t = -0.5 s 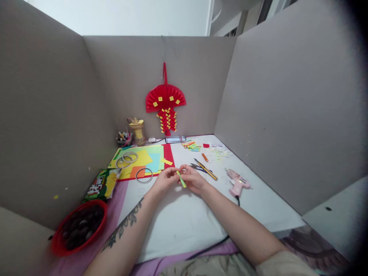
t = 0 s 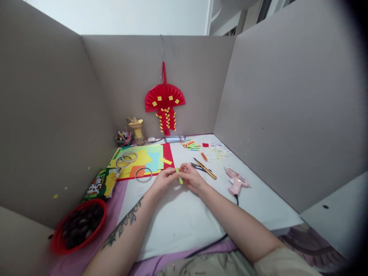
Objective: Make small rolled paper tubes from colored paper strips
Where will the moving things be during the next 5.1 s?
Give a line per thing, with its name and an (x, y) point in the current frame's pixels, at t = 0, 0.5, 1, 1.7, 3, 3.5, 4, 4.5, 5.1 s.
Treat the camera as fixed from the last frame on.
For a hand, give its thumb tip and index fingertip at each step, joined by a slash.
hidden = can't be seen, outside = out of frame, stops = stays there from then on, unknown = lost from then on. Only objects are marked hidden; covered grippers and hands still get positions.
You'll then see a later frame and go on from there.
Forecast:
left hand: (180, 174)/(182, 174) (179, 174)/(180, 176) (179, 173)/(178, 176) (179, 174)/(178, 176) (178, 172)/(174, 177) (180, 173)/(175, 178) (179, 174)/(175, 178) (180, 173)/(178, 175) (176, 170)/(174, 175)

